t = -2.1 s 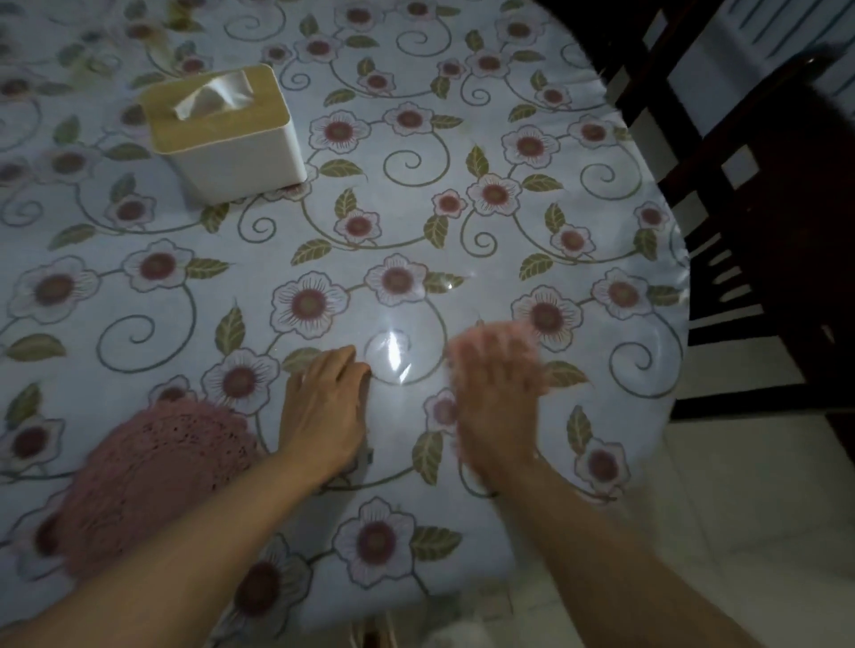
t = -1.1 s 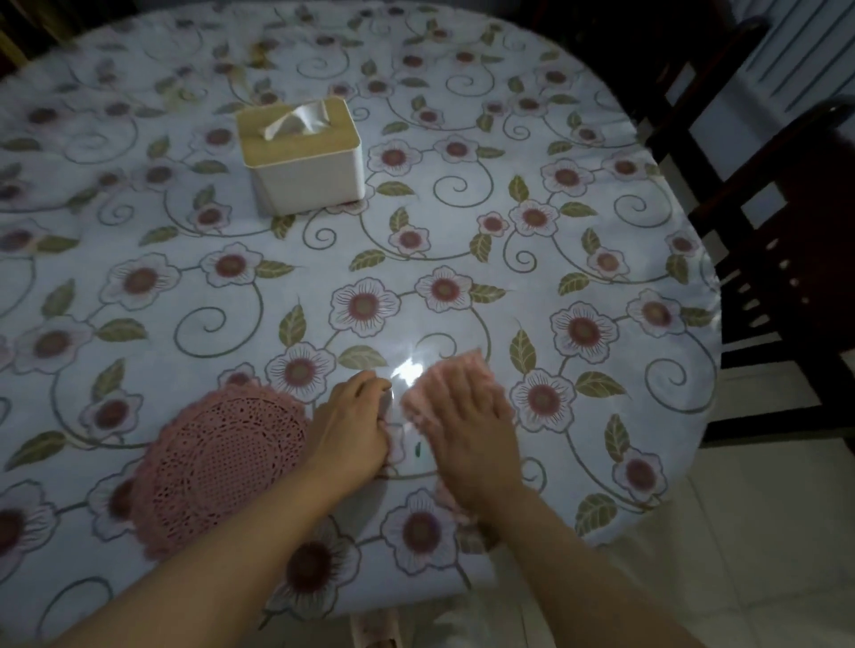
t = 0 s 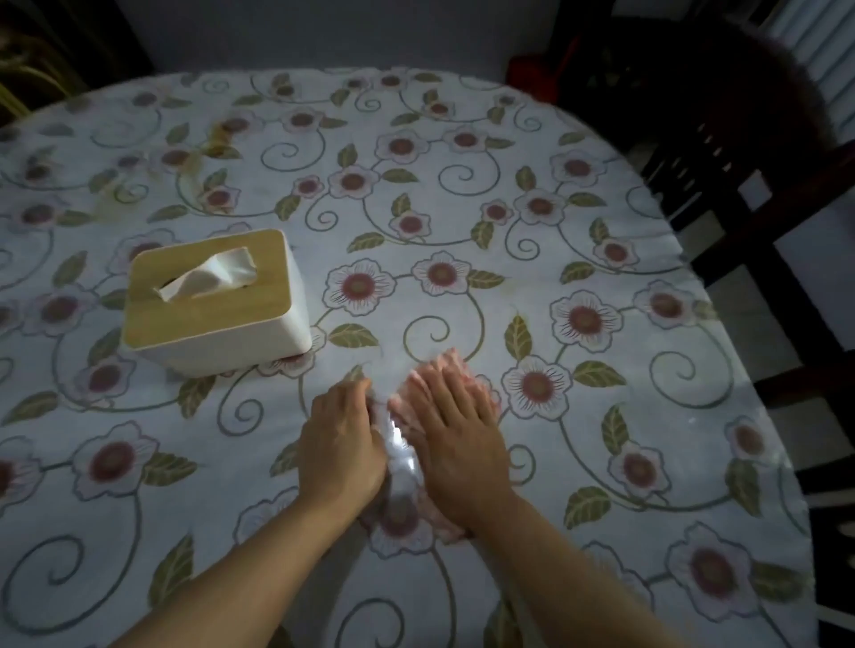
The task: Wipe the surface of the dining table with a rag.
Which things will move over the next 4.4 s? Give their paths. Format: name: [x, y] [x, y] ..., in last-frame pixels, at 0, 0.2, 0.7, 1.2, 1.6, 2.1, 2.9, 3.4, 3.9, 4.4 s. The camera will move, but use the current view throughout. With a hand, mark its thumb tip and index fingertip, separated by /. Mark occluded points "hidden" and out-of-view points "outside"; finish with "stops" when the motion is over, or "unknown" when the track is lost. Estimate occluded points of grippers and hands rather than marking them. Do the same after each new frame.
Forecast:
pink striped rag: [445, 414] [577, 374] [530, 313] [463, 294] [497, 354] [556, 440] outside outside outside outside
left hand: [369, 418]/[364, 378] [403, 388]/[403, 344] [413, 329]/[411, 289] [405, 315]/[398, 272] [417, 343]/[412, 307] [472, 413]/[476, 380] [454, 620]/[445, 563] [640, 628]/[607, 524] [843, 539]/[777, 450] [772, 334]/[709, 289]
right hand: [417, 423]/[420, 378] [548, 366]/[564, 338] [501, 309]/[508, 266] [437, 318]/[434, 259] [463, 376]/[451, 333] [518, 468]/[525, 405] outside outside/[819, 598] outside outside

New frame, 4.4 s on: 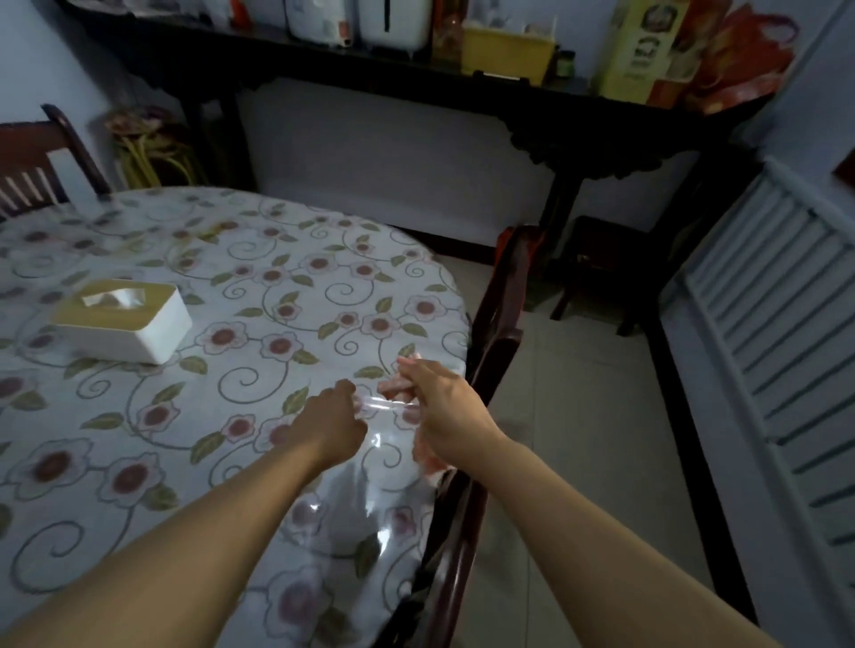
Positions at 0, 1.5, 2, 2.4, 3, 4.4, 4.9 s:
pink striped rag: [417, 412] [375, 332] [383, 262] [327, 302] [281, 337] [409, 265] [366, 234]
left hand: [360, 419]/[350, 384] [356, 341]/[341, 346] [343, 324]/[330, 312] [287, 340]/[270, 333] [257, 361]/[227, 362] [402, 273]/[393, 277] [366, 265]/[355, 265]
right hand: [424, 407]/[399, 354] [380, 353]/[358, 324] [365, 270]/[363, 252] [326, 312]/[301, 295] [295, 353]/[264, 351] [420, 277]/[397, 269] [365, 244]/[344, 233]

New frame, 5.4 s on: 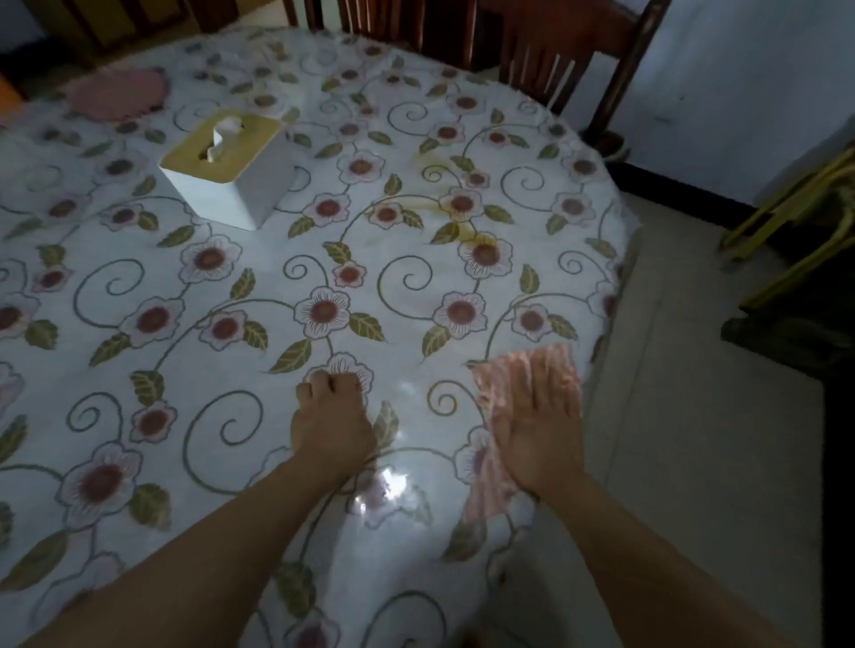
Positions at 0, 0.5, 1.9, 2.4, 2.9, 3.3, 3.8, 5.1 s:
pink striped rag: [521, 401] [473, 336] [423, 185] [368, 194] [377, 222] [433, 328] [500, 346] [485, 151]
left hand: [362, 410]/[350, 385] [378, 323]/[378, 300] [345, 266]/[320, 247] [297, 291]/[276, 262] [297, 314]/[267, 286] [328, 329]/[318, 306] [462, 313]/[441, 306] [409, 184]/[394, 167]
right hand: [500, 405]/[520, 359] [445, 353]/[450, 315] [398, 187]/[394, 168] [340, 198]/[330, 175] [362, 229]/[352, 198] [432, 352]/[398, 333] [515, 383]/[483, 361] [472, 143]/[471, 137]

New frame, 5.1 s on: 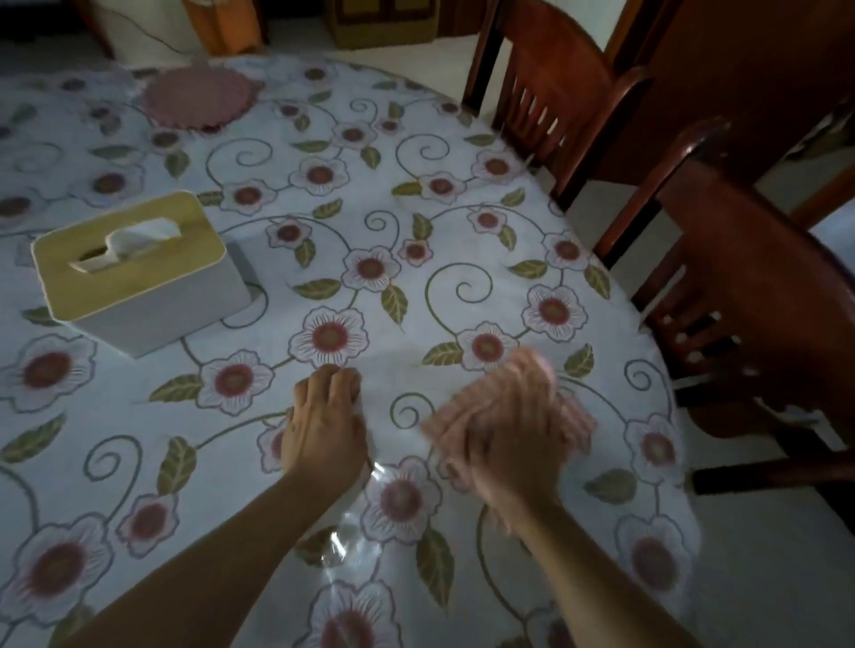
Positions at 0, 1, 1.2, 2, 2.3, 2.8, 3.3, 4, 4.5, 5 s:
pink striped rag: [508, 421] [370, 321] [434, 252] [435, 218] [412, 333] [584, 334] [617, 446] outside outside outside
left hand: [352, 414]/[354, 375] [317, 311]/[314, 285] [307, 292]/[295, 257] [312, 283]/[296, 260] [347, 305]/[334, 282] [449, 347]/[435, 324] [446, 469]/[436, 438] outside outside outside
right hand: [486, 408]/[513, 375] [345, 365]/[329, 324] [407, 251]/[421, 221] [401, 219]/[410, 192] [399, 349]/[389, 302] [568, 344]/[587, 307] [586, 462]/[616, 414] outside/[575, 605] outside outside

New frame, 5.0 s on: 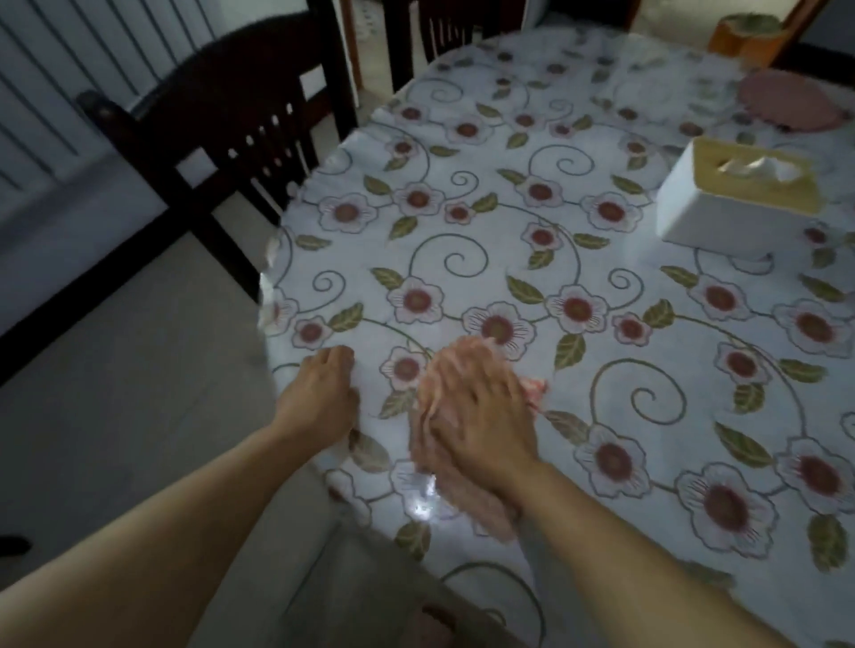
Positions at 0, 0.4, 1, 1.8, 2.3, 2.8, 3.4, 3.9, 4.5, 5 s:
pink striped rag: [468, 421] [383, 375] [592, 554] outside outside outside outside outside outside outside
left hand: [348, 387]/[346, 360] [317, 372]/[314, 360] [479, 419]/[485, 373] outside outside outside outside outside outside outside
right hand: [436, 406]/[455, 348] [327, 384]/[329, 335] [584, 574]/[573, 518] outside outside outside outside outside outside outside

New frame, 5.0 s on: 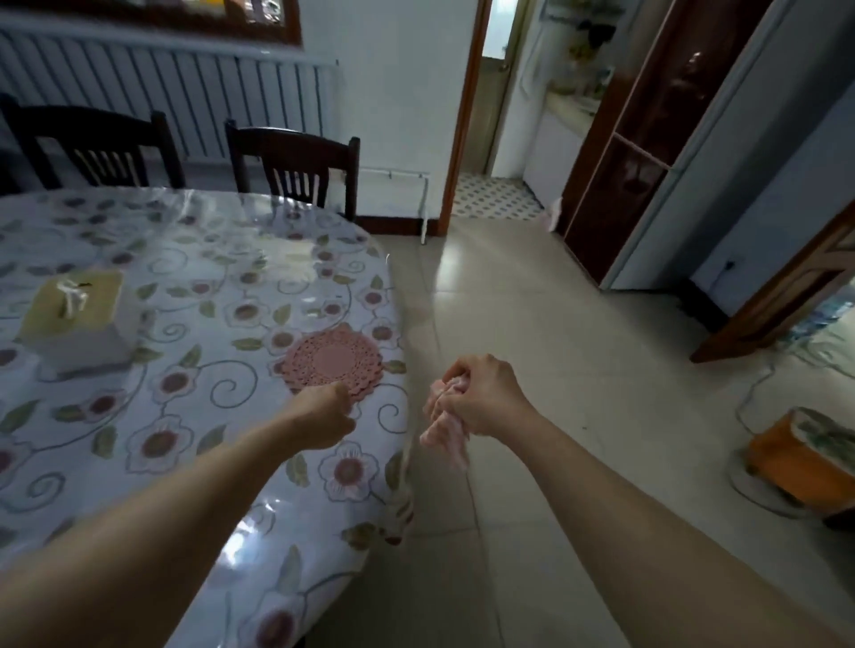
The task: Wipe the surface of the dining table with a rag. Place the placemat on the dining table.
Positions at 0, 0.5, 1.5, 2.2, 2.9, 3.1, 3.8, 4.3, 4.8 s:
pink striped rag: [448, 420] [416, 355] [346, 283] [343, 247] stops
round pink lace placemat: [333, 363] [333, 363] [333, 363] [333, 363] [338, 361] [338, 367] [357, 367] [335, 354] [335, 354]
left hand: [351, 418]/[348, 402] [350, 379]/[335, 365] [298, 280]/[280, 275] [283, 247]/[265, 248] [310, 368]/[287, 383] [316, 381]/[293, 400] [334, 385]/[299, 407] [310, 342]/[277, 347] [323, 289]/[297, 286]
right hand: [445, 397]/[443, 382] [440, 306]/[428, 307] [350, 224]/[342, 230] [314, 241]/[297, 236] [329, 331]/[312, 329] [334, 344]/[315, 331] [339, 336]/[339, 343] [324, 304]/[308, 301] [344, 256]/[327, 249]

